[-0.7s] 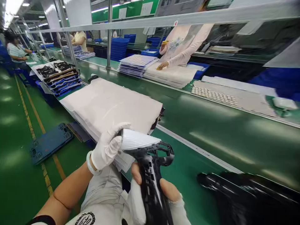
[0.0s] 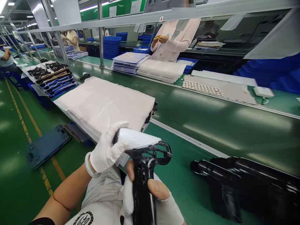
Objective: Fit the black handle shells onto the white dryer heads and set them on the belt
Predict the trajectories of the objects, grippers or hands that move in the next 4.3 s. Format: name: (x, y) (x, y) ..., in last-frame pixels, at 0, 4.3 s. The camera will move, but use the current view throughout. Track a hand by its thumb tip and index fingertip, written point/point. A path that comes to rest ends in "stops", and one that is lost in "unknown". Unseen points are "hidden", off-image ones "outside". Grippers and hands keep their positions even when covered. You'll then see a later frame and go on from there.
assembled black and white dryer housing: (142, 156) (164, 157)
left hand: (127, 138)/(128, 123) (189, 167)/(178, 146)
right hand: (148, 179)/(131, 180) (152, 145)/(154, 148)

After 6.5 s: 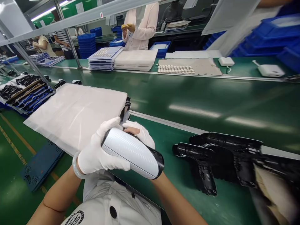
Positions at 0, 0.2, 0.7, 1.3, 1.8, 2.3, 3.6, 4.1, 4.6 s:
assembled black and white dryer housing: (132, 153) (132, 153) (132, 153) (130, 152) (125, 148) (130, 146) (131, 147) (150, 110) (158, 94)
white foam sheet: (79, 112) (79, 112) (79, 112) (79, 112) (79, 112) (79, 112) (79, 112) (79, 112) (87, 109)
left hand: (130, 171)/(119, 119) (130, 170)/(120, 119) (134, 175)/(121, 120) (111, 129)/(119, 120) (122, 135)/(114, 117) (104, 123)/(116, 116) (117, 130)/(117, 119) (84, 117)/(82, 113) (73, 118)/(76, 121)

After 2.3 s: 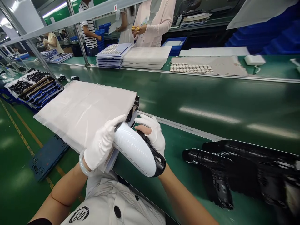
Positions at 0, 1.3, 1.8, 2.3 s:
assembled black and white dryer housing: (139, 149) (141, 150) (162, 112) (171, 94)
white foam sheet: (87, 110) (87, 110) (87, 110) (95, 107)
left hand: (114, 123)/(125, 116) (127, 131)/(126, 119) (91, 115)/(89, 110) (80, 115)/(82, 118)
right hand: (136, 130)/(133, 130) (153, 131)/(152, 137) unknown

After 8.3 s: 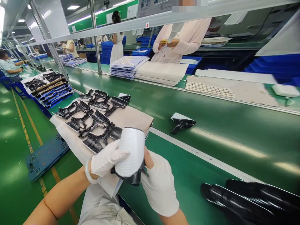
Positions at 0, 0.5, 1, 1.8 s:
black and white dryer half shell: (135, 156) (149, 175) (153, 166) (152, 174)
black and white dryer half shell: (120, 159) (135, 176) (142, 171) (148, 170)
left hand: (132, 150)/(140, 145) (153, 206)/(148, 142) (143, 178)/(137, 137) (125, 142)/(135, 136)
right hand: (139, 161)/(133, 143) (148, 169)/(137, 194) unknown

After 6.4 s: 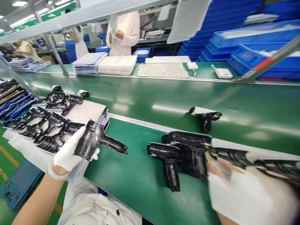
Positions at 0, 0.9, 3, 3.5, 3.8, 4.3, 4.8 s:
black and white dryer half shell: hidden (167, 156) (115, 149) stops
black and white dryer half shell: (73, 129) (73, 129) (87, 144) (66, 146) (75, 146) (66, 150) (62, 151)
black and white dryer half shell: (49, 142) (49, 142) (61, 138) (51, 155) (55, 153) (70, 157) (66, 159)
right hand: (209, 164)/(215, 163) (170, 172)/(181, 169) (103, 153)/(100, 136) (89, 151)/(71, 139) (91, 149)/(78, 139) (83, 151)/(88, 177) (90, 150)/(74, 169)

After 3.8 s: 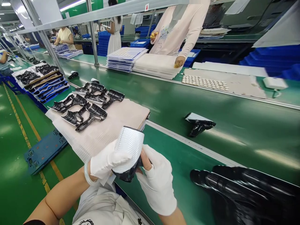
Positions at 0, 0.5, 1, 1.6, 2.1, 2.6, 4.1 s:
black and white dryer half shell: (131, 153) (142, 164) (139, 164) (148, 162) (147, 163) (149, 162) (156, 173)
black and white dryer half shell: (120, 159) (130, 166) (131, 169) (143, 159) (145, 153) (148, 151) (157, 159)
left hand: (136, 153)/(144, 144) (152, 189)/(143, 139) (144, 178)/(135, 135) (136, 160)/(129, 130) (143, 172)/(132, 132) (148, 170)/(131, 131) (143, 157)/(139, 134)
right hand: (141, 159)/(131, 144) (146, 164)/(148, 198) (155, 166)/(136, 183) (158, 192)/(136, 190) (130, 190)/(122, 189) (134, 189)/(127, 187) (127, 178)/(126, 180)

